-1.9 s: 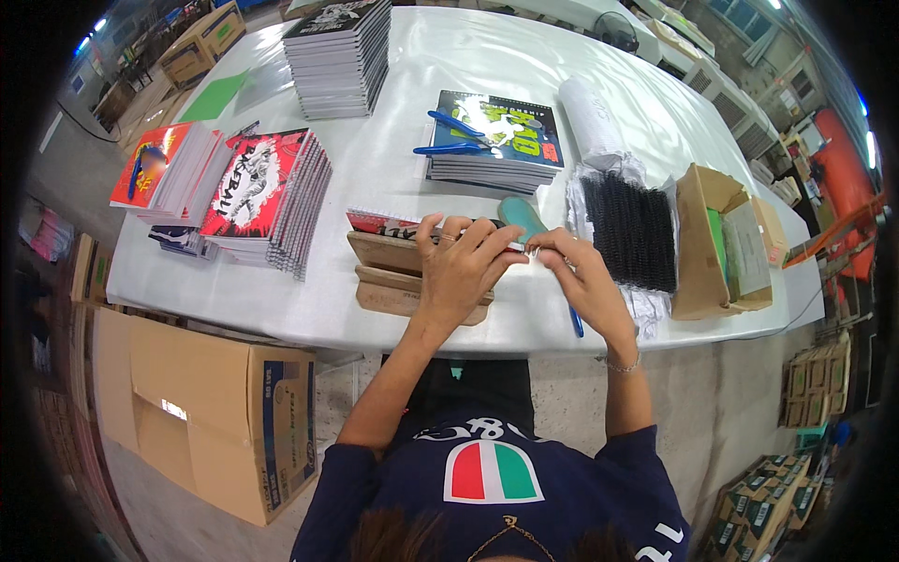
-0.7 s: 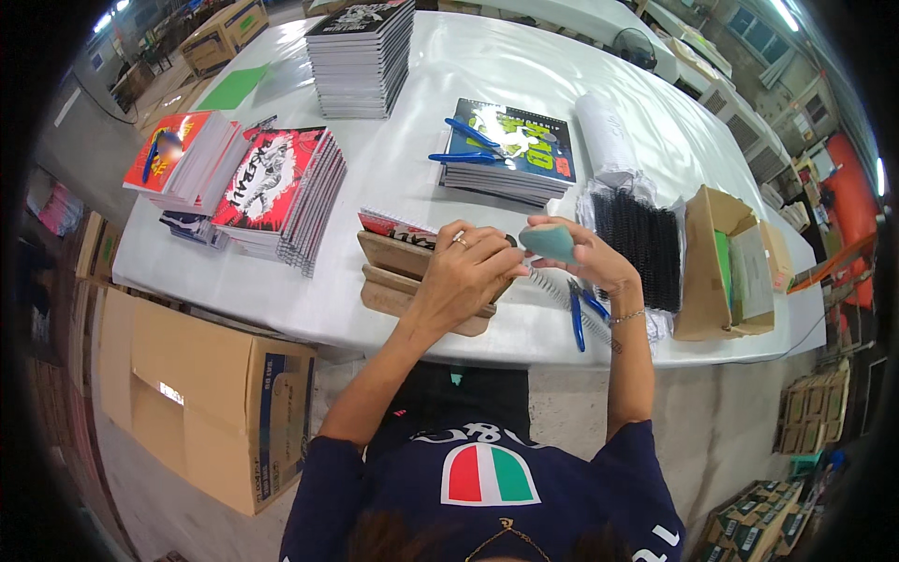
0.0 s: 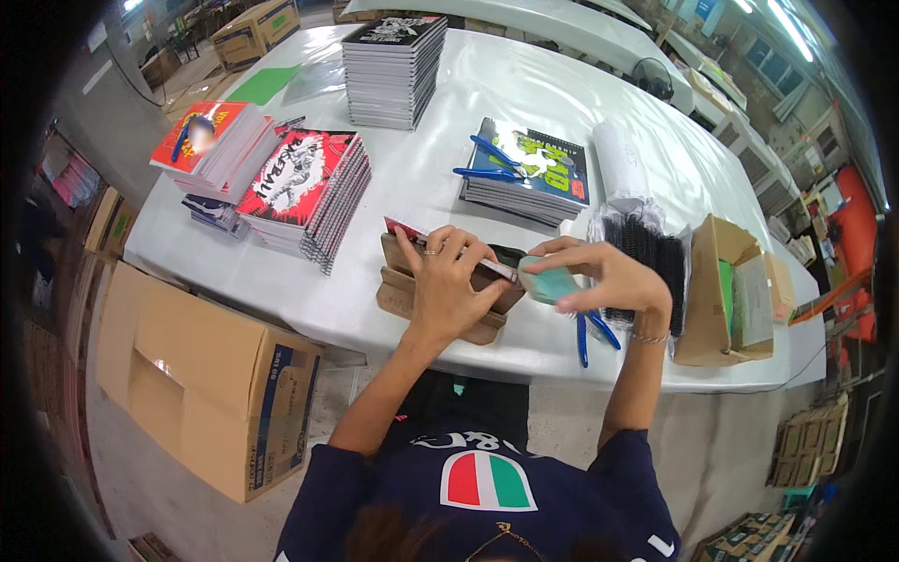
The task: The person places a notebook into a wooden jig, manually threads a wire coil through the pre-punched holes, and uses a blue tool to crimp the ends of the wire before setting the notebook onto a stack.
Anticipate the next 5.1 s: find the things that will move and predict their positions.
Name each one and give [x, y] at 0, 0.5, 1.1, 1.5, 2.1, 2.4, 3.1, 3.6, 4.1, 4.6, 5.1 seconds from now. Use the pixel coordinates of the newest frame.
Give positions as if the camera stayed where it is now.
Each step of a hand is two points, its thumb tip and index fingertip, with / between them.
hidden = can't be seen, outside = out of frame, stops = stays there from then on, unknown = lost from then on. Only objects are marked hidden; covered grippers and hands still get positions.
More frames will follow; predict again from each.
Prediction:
red baseball notebook: [449, 260] [459, 258] stops
black wire coil: [541, 294] [553, 300] [540, 275] [547, 271] [530, 267] [528, 266] [525, 258] [517, 260] [507, 257] [502, 249] [495, 252]
teal rubber pad: [548, 280] [532, 267] [525, 247] [531, 245] [504, 231] [490, 233] [473, 216] [479, 210] [453, 223] [475, 202] [436, 194]
left hand: [506, 285]/[487, 261] [509, 276]/[489, 252] [485, 263]/[457, 237] [483, 258]/[453, 230] [458, 253]/[428, 216] [443, 244]/[420, 210] [440, 238]/[423, 211] [430, 234]/[410, 200] [429, 236]/[407, 199] [427, 236]/[412, 204] [422, 234]/[407, 216]
right hand: [548, 286]/[530, 256] [529, 276]/[519, 256] [518, 248]/[519, 238] [524, 217]/[516, 226] [491, 243]/[485, 235] [494, 231]/[488, 235] [474, 204]/[480, 213] [475, 203]/[471, 215] [461, 221]/[456, 209] [466, 217]/[456, 198] [436, 202]/[444, 186]

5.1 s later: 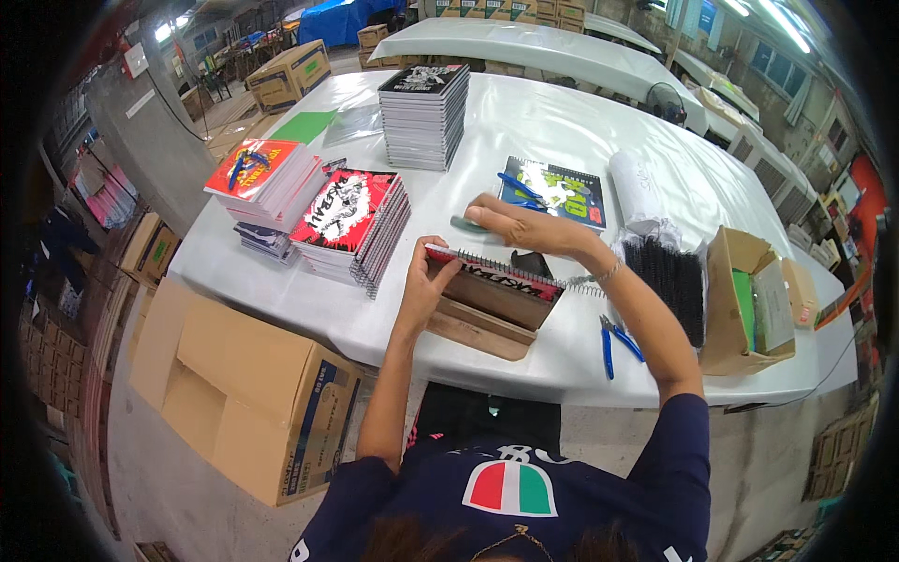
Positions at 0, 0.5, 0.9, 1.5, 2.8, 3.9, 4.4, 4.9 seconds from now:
red baseball notebook: [496, 280] [452, 258] [490, 279] [496, 279] [494, 276] [515, 282] stops
black wire coil: [523, 273] [452, 250] [478, 275] [497, 272] [491, 264] [506, 266] stops
teal rubber pad: [471, 225] [480, 281] [484, 250] [488, 237] [475, 224] [592, 284] stops
blue-handled crimping pliers: [614, 340] [614, 340] [614, 340] [614, 340] [614, 340] [606, 332] [533, 316] [464, 304]
left hand: [459, 261]/[446, 245] [463, 262]/[448, 246] [463, 265]/[448, 246] [465, 268]/[449, 248] [456, 258]/[446, 224] [472, 283]/[461, 266] [469, 284]/[469, 272] [458, 288]/[470, 273]
right hand: [470, 230]/[476, 219] [493, 328]/[484, 270] [495, 283]/[489, 236] [485, 232]/[488, 243] [482, 207]/[476, 230] [597, 334]/[619, 309] [526, 335]/[548, 305] [460, 329]/[479, 302]

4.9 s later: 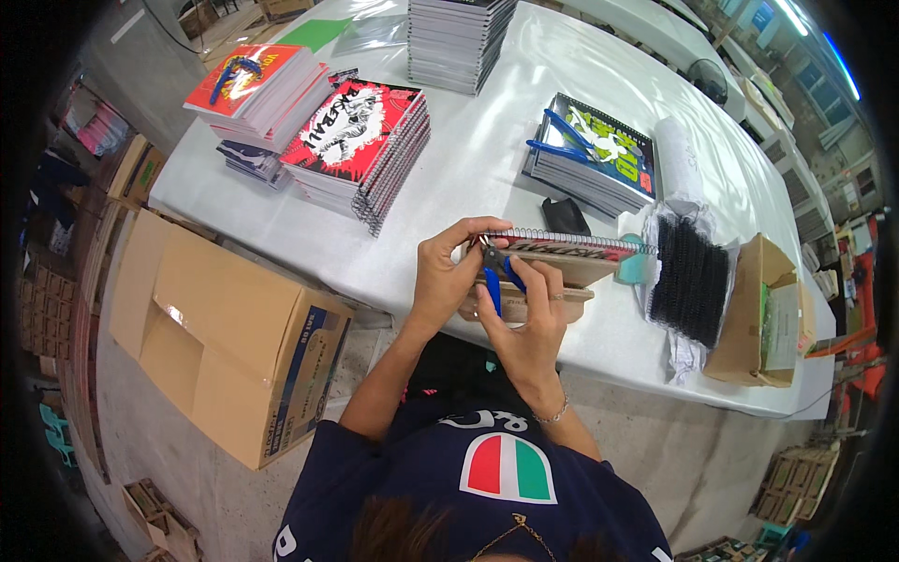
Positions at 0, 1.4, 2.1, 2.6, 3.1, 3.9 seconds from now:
red baseball notebook: [562, 250] [369, 128] [358, 128] stops
black wire coil: [569, 237] [392, 138] [391, 137] [408, 129] stops
blue-handled crimping pliers: [496, 267] [627, 308] [636, 318] stops
blue and green notebook: [600, 145] [600, 145] [600, 145] [621, 137] [720, 156] [543, 245]
left hand: [485, 240]/[503, 224] [410, 67]/[412, 60] [383, 127]/[382, 101] [416, 118]/[413, 82] [456, 202]/[458, 155] [488, 259]/[474, 213]
right hand: [483, 292]/[511, 263] [634, 318]/[637, 307] [646, 162]/[657, 157] [651, 150]/[660, 147] [721, 203]/[732, 192] [607, 288]/[622, 251]

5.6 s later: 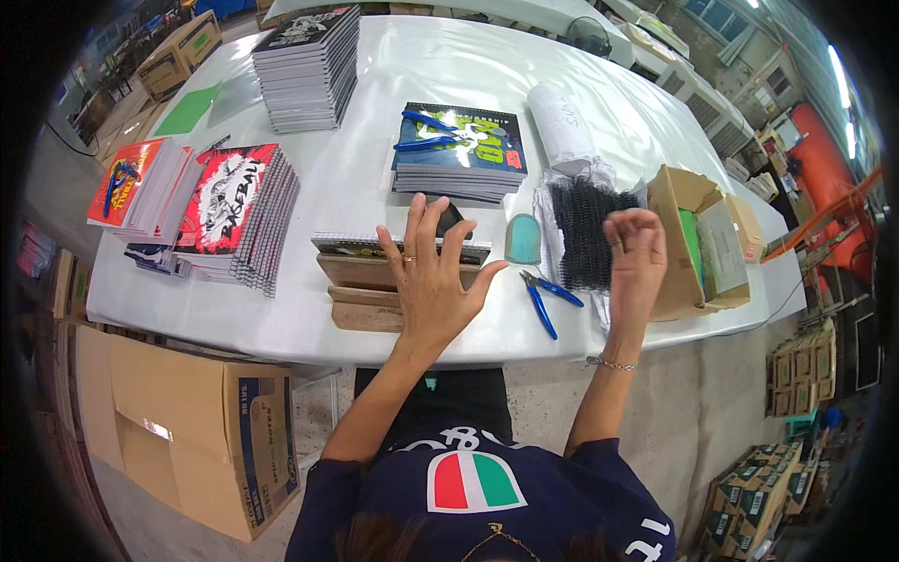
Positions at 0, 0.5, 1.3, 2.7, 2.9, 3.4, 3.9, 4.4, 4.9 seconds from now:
blue and green notebook: [393, 249] [394, 249] [395, 254] [382, 255] [383, 253] [396, 251] [403, 253] [402, 236] [406, 234]
black wire coil: [620, 242] [503, 249] [503, 270] [506, 288] [510, 289] [519, 283] [518, 301] [512, 268] [500, 268]
black rubber pad: [448, 219] [448, 219] [448, 219] [471, 232] [472, 232] [514, 247] [488, 263] [496, 241] [486, 238]
left hand: [497, 264]/[471, 231] [487, 261]/[472, 246] [483, 271]/[476, 255] [486, 292]/[483, 268] [486, 291]/[486, 265] [479, 284]/[454, 253] [462, 281]/[436, 257] [467, 274]/[432, 250] [468, 274]/[437, 239]
right hand: [638, 229]/[630, 216] [509, 253]/[508, 242] [508, 277]/[501, 264] [474, 265]/[484, 240] [471, 261]/[478, 237] [566, 253]/[512, 227] [510, 290]/[479, 255] [498, 260]/[480, 243] [482, 254]/[469, 233]

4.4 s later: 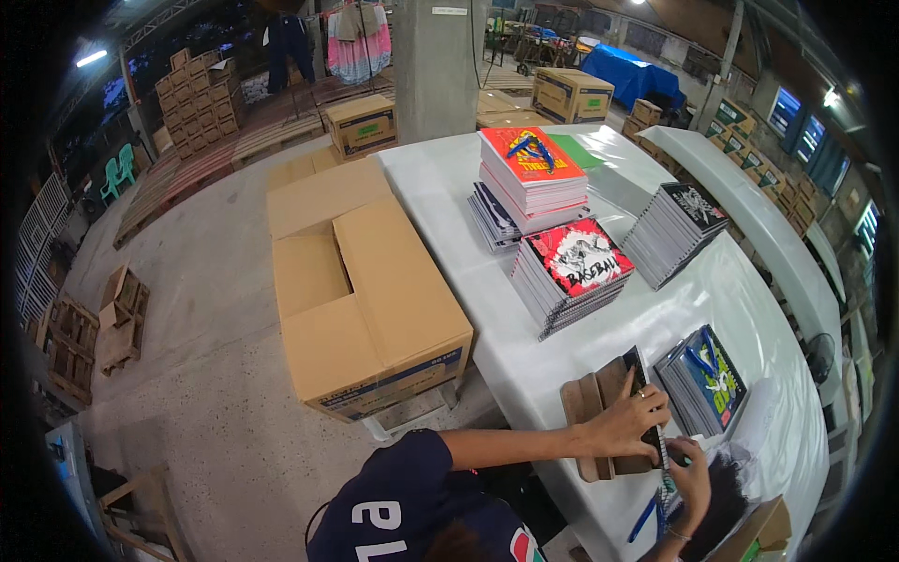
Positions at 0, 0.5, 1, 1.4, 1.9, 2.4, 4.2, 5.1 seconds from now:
blue and green notebook: [646, 400] [648, 401] [648, 410] [640, 416] [639, 416] [638, 419] [639, 406] [638, 408]
black wire coil: [666, 478] [665, 471] [666, 477] [646, 457] [673, 472] [653, 448] [645, 423] [641, 410]
black rubber pad: [678, 454] [679, 447] [676, 443] [649, 440] [696, 432] [662, 416] [653, 402] [672, 368]
left hand: [652, 456]/[654, 425] [651, 456]/[661, 422] [651, 440]/[659, 404] [639, 421]/[644, 383] [637, 414]/[642, 379] [635, 410]/[642, 375] [631, 372]/[642, 342] [640, 375]/[651, 337]
right hand: [666, 465]/[668, 447] [667, 454]/[671, 436] [667, 446]/[666, 434] [626, 457]/[632, 427] [705, 423]/[685, 384] [654, 390]/[665, 374] [645, 378]/[651, 378] [688, 350]/[671, 355]

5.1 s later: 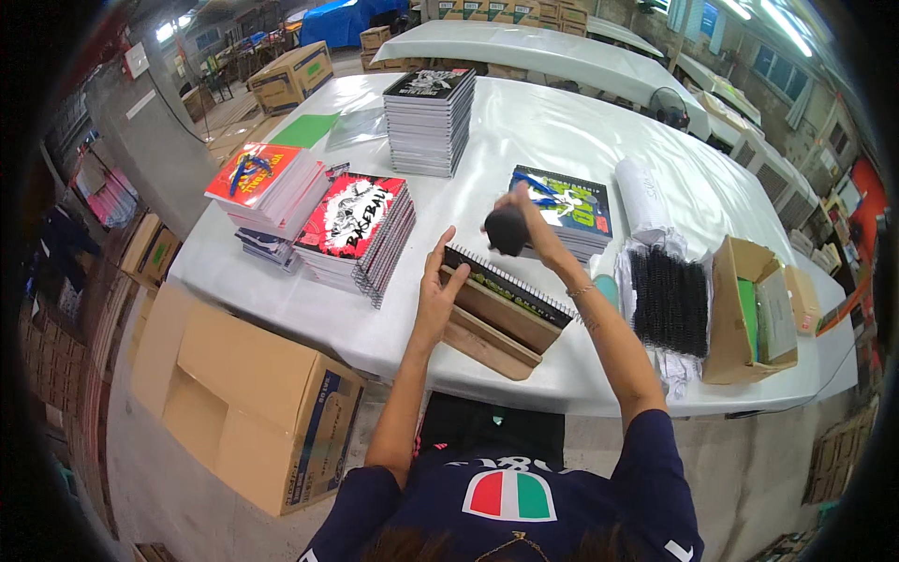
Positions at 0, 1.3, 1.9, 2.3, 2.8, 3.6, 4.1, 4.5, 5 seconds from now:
blue-handled crimping pliers: hidden [523, 328] [463, 319] [532, 337] [610, 347] stops
blue and green notebook: [506, 288] [522, 296] [529, 297] [525, 295] [360, 183] [348, 213] stops
black wire coil: [517, 282] [530, 288] [533, 287] [525, 283] [318, 161] [313, 202] stops
black rubber pad: [507, 229] [516, 265] stops
blue and green notebook: [565, 201] [565, 201] [565, 201] [565, 201] [565, 201] [565, 201] [562, 200] [577, 183] [649, 175]
blue-handled pliers: [539, 192] [539, 192] [539, 192] [539, 192] [539, 192] [539, 192] [539, 192] [549, 176] [566, 181]
left hand: [479, 262]/[461, 224] [467, 291]/[467, 278] [461, 293]/[470, 274] [463, 287]/[470, 272] [298, 206]/[299, 202] [299, 226]/[292, 231] [300, 230]/[291, 232] [299, 233]/[290, 232] [303, 250]/[299, 240]
right hand: [511, 201]/[501, 218] [519, 342]/[541, 303] [457, 340]/[474, 304] [523, 348]/[537, 319] [628, 354]/[631, 342] [607, 222]/[609, 213] [607, 203]/[610, 210] [625, 188]/[629, 183] [680, 225]/[685, 221]

